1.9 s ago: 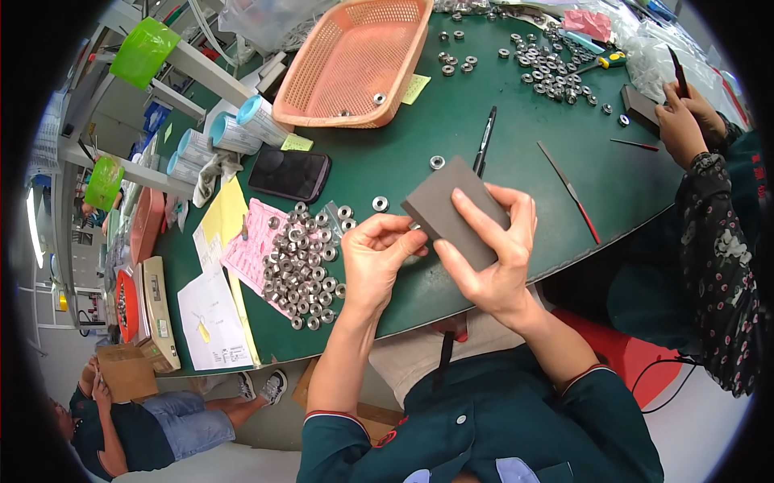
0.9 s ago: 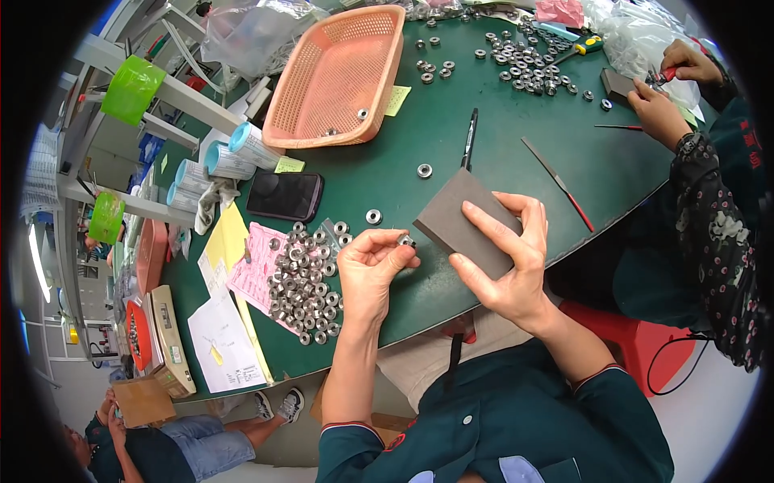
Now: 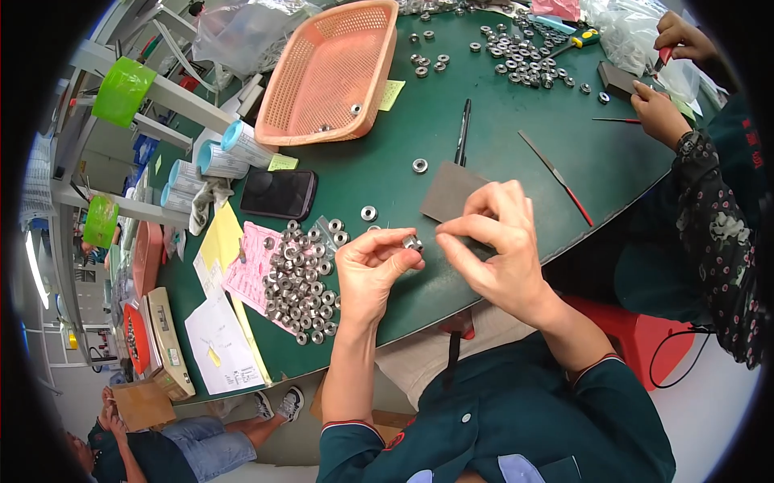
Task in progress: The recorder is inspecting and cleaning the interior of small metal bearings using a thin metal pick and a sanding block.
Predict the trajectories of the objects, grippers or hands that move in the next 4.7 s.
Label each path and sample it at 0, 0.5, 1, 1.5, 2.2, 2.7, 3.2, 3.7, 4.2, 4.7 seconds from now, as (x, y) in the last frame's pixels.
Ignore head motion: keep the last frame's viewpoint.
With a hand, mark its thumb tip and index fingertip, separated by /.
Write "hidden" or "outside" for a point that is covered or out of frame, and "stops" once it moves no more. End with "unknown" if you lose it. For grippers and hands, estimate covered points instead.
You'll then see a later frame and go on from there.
gray sanding block: (466, 203) (466, 203) (467, 202) (464, 198) (451, 220) (447, 225) (442, 228) (440, 228) (441, 227) (464, 189)
small metal bearing: (412, 244) (420, 246) (397, 232) (394, 228) (395, 242) (389, 246) stops
left hand: (413, 253)/(406, 233) (422, 257)/(418, 232) (382, 233)/(397, 218) (377, 232)/(396, 222) (378, 229)/(408, 245) (372, 225)/(399, 250) (366, 225)/(389, 262) (363, 225)/(385, 262) stops
right hand: (446, 242)/(450, 227) (439, 236)/(443, 237) (467, 227)/(476, 179) (466, 234)/(472, 179) (463, 252)/(462, 191) (459, 262)/(444, 204) (457, 270)/(442, 214) (455, 272)/(441, 215) (453, 273)/(441, 217) (471, 224)/(471, 172)

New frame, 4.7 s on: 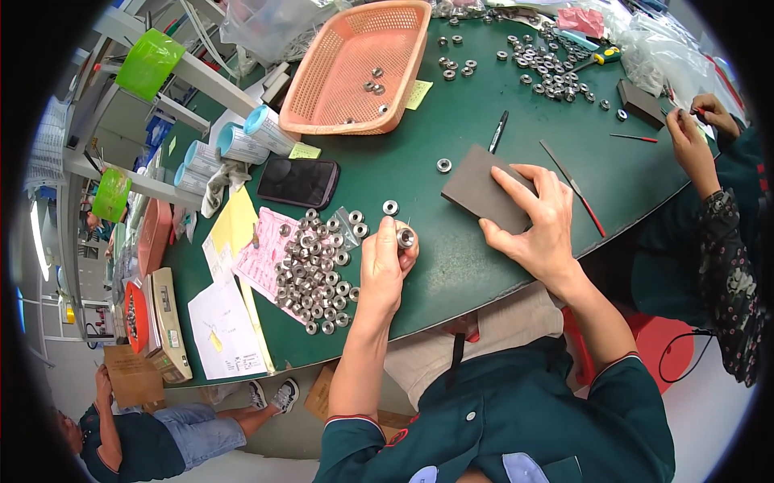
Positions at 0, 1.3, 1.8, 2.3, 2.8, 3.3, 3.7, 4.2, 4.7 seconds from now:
small metal bearing: (405, 238) (395, 222) (357, 232) (384, 231) (406, 239) (396, 230) (397, 232) (401, 235) (433, 211)
thin red-handled metal pick: hidden (390, 297) (403, 281) (505, 250) (467, 263) (456, 294) (491, 276) (491, 277) (498, 280)
left hand: (381, 217)/(401, 255) (379, 229)/(395, 211) (344, 242)/(348, 216) (364, 238)/(376, 220) (391, 243)/(396, 229) (389, 239)/(385, 222) (374, 231)/(404, 222) (376, 228)/(409, 226) (373, 240)/(393, 238)
right hand: (491, 225)/(495, 175) (423, 284)/(427, 278) (411, 318)/(405, 311) (514, 264)/(524, 252) (472, 276)/(479, 265) (453, 327)/(469, 316) (487, 295)/(514, 280) (478, 295)/(512, 282) (493, 302)/(509, 302)

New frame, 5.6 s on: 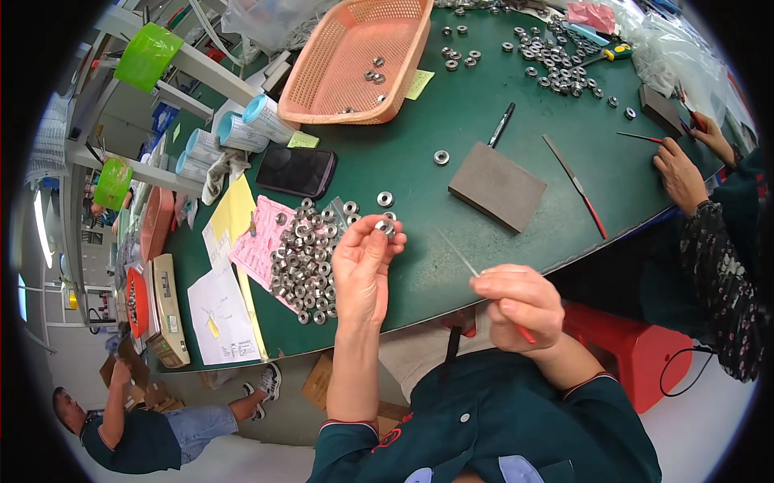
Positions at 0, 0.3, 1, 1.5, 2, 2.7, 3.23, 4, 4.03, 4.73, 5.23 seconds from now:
small metal bearing: (385, 228) (404, 244) (412, 252) (408, 251) (403, 250) (393, 246) (393, 240) (408, 257) (407, 257) (417, 253) (424, 251)
thin red-handled metal pick: (486, 284) (492, 277) (475, 286) (483, 278) (446, 289) (460, 286) (493, 275) (478, 271) (479, 269) (553, 235) (555, 232)
left hand: (380, 233)/(385, 220) (410, 257)/(394, 232) (404, 257)/(403, 234) (401, 254)/(403, 236) (404, 258)/(397, 242) (396, 255)/(381, 237) (378, 244)/(383, 231) (390, 256)/(401, 244) (393, 256)/(402, 244) (415, 464)/(430, 439) (439, 260)/(419, 254)
right hand: (473, 305)/(497, 303) (506, 302)/(518, 291) (477, 295)/(495, 296) (493, 290)/(506, 283) (450, 312)/(466, 309) (465, 301)/(467, 301) (492, 293)/(508, 286) (497, 270)/(495, 265) (496, 269)/(496, 263) (600, 250)/(596, 234) (596, 240)/(593, 226)

